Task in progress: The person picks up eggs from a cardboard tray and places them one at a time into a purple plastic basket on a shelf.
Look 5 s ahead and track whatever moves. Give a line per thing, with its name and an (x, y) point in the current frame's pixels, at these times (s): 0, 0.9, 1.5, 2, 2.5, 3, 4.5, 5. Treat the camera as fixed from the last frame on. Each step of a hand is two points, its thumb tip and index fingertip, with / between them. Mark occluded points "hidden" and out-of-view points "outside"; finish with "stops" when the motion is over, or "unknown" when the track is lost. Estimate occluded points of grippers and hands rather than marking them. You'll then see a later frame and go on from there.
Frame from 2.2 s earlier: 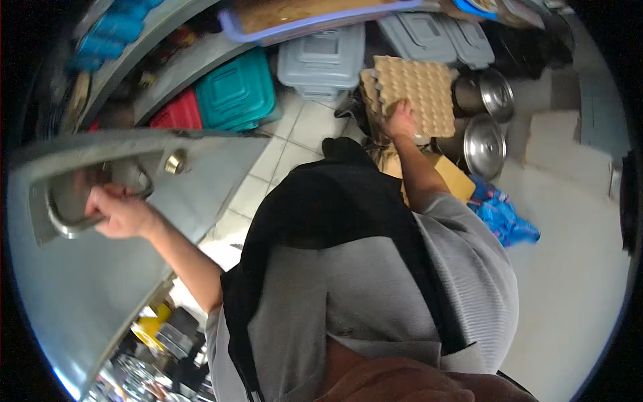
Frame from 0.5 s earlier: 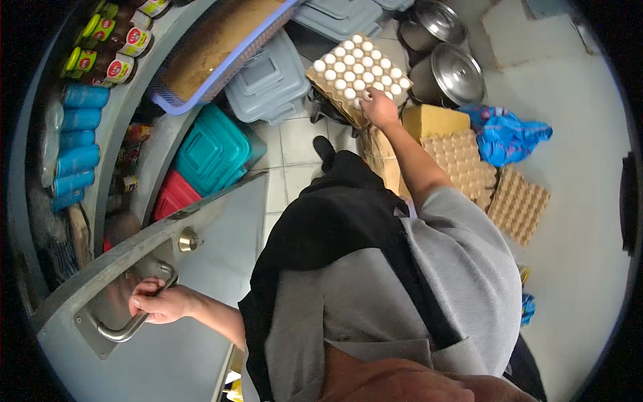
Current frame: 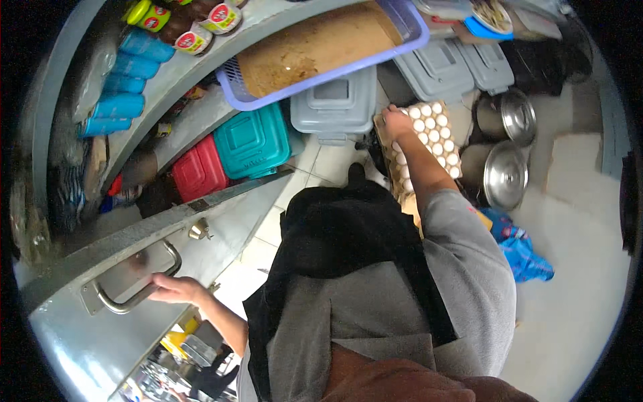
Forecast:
white egg: hidden (412, 121) (405, 119) hidden hidden hidden hidden (411, 50)
left hand: (152, 277)/(157, 277) (294, 104)/(294, 92) (245, 79)/(216, 65) (284, 210)/(275, 204) (304, 259)/(302, 260) (277, 264)/(276, 266) (252, 118)/(256, 118) (253, 108)/(252, 107)
right hand: (387, 122)/(385, 114) (416, 119)/(411, 115) (403, 106)/(401, 110) (365, 108)/(366, 111) (324, 121)/(329, 123) (336, 139)/(340, 145) (402, 113)/(406, 112) (401, 51)/(397, 39)

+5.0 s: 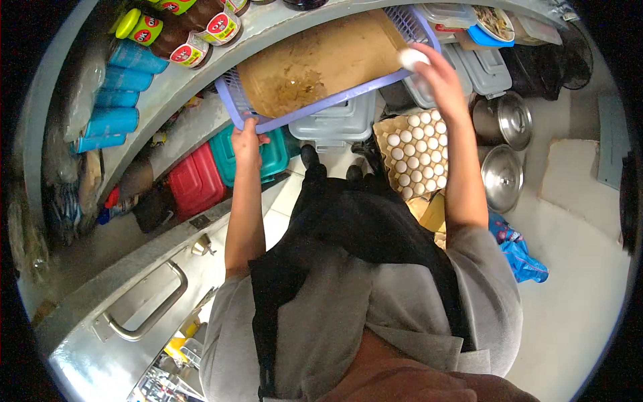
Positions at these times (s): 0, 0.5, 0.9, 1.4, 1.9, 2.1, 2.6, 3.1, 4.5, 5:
white egg: (422, 66) (286, 43) stops
white egg: (410, 58) (299, 101) stops
white egg: hidden hidden hidden hidden (420, 133) (436, 145) (421, 113) (393, 66) (288, 59) (288, 59)
white egg: hidden hidden hidden hidden hidden hidden hidden (368, 61) (297, 89) (297, 89)
right hand: (412, 67)/(408, 53) (288, 87)/(285, 74) (438, 113)/(442, 108) (416, 131)/(420, 131) (420, 136)/(424, 139) (445, 135)/(437, 132) (416, 121)/(422, 121) (374, 67)/(369, 53) (422, 121)/(423, 115) (463, 125)/(456, 121)

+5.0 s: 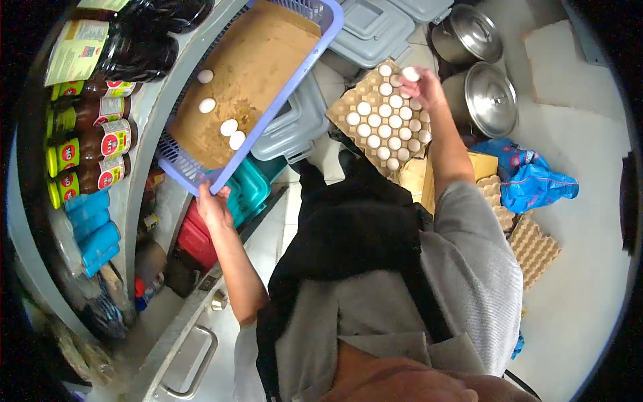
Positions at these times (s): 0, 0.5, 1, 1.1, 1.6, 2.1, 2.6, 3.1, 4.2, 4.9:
white egg: (411, 74) (358, 72) (267, 82) (256, 86) (218, 102) (194, 115) stops
white egg: hidden hidden (250, 97) (216, 120) (213, 132) stops
white egg: hidden hidden hidden hidden hidden (385, 88) (397, 88) hidden hidden (224, 86)
white egg: hidden hidden hidden hidden hidden hidden hidden (362, 108) (199, 122) (206, 116)
right hand: (417, 67)/(408, 66) (382, 73)/(392, 69) (256, 99)/(255, 89) (217, 124)/(222, 111) (192, 129)/(194, 124) (393, 92)/(385, 82) (401, 89)/(396, 88) (367, 112)/(365, 103) (203, 123)/(201, 116) (359, 116)/(359, 109)

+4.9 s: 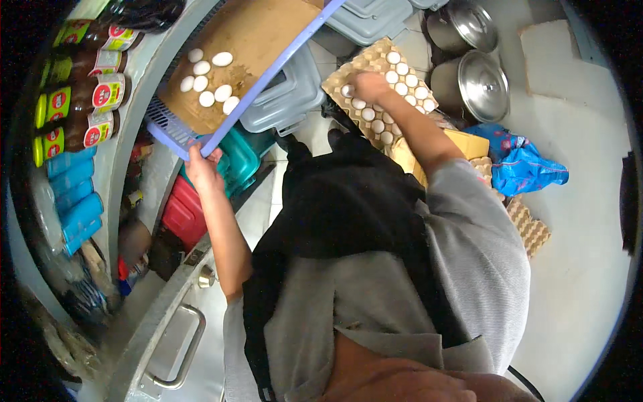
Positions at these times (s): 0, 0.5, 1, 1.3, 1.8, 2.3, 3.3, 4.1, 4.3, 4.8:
white egg: (348, 90) (354, 88) hidden hidden hidden (232, 66) stops
white egg: hidden hidden hidden (386, 77) (234, 53) (256, 69) stops
white egg: hidden hidden hidden hidden hidden hidden (386, 88) (381, 93) (333, 44) (287, 51)
white egg: hidden hidden hidden hidden hidden hidden hidden (362, 85) (301, 57) (215, 75)
right hand: (355, 90)/(355, 83) (360, 87)/(358, 82) (382, 85)/(384, 84) (386, 80)/(387, 73) (233, 60)/(233, 46) (234, 58)/(228, 49) (393, 87)/(386, 85) (368, 84)/(366, 86) (308, 63)/(303, 54) (220, 76)/(220, 66)

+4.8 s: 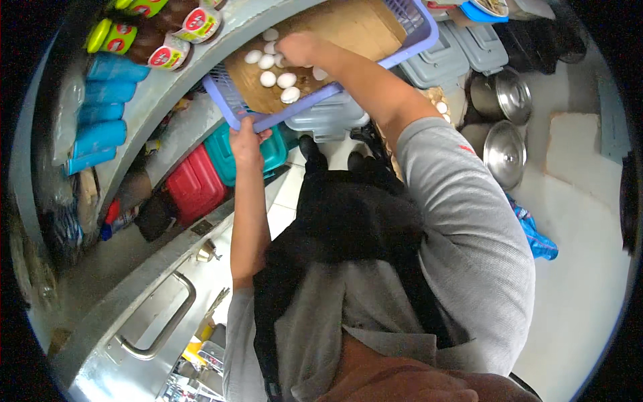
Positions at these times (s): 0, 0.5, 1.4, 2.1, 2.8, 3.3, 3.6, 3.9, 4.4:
purple plastic basket: (320, 58) (316, 53) (309, 49) (317, 51) (321, 50) (314, 53) stops
white egg: (362, 68) (324, 63) stops
white egg: hidden hidden hidden (472, 81) (296, 42) stops
white egg: hidden hidden hidden (466, 56) (314, 48) stops
white egg: hidden hidden hidden hidden hidden (447, 131) (458, 137) (470, 146) hidden
left hand: (251, 115)/(249, 111) (241, 113)/(242, 112) (233, 115)/(235, 113) (243, 118)/(241, 114) (247, 118)/(244, 113) (239, 113)/(240, 113) stops
right hand: (287, 64)/(289, 54) (448, 99)/(451, 97) (470, 112)/(467, 114) (464, 67)/(458, 56) (316, 40)/(315, 30) (449, 132)/(450, 119) (443, 138)/(441, 127) (475, 144)/(468, 140) (451, 142)/(457, 146)

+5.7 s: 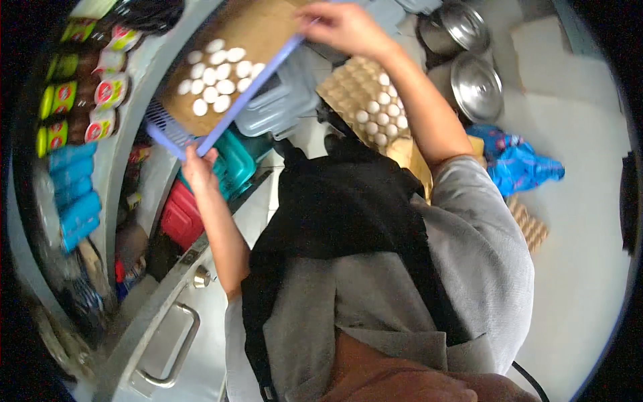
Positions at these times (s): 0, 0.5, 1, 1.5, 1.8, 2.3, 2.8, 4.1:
white egg: hidden (402, 104) (425, 99) hidden hidden hidden (414, 75) (262, 45)
white egg: (384, 78) (384, 78) (384, 78) (384, 78) (384, 78) (384, 78) (393, 45) (279, 37)
right hand: (305, 29)/(300, 15) (401, 105)/(406, 99) (439, 95)/(426, 93) (392, 99)/(398, 92) (402, 95)/(402, 94) (393, 77)/(398, 77) (391, 50)/(389, 47) (423, 76)/(432, 75)

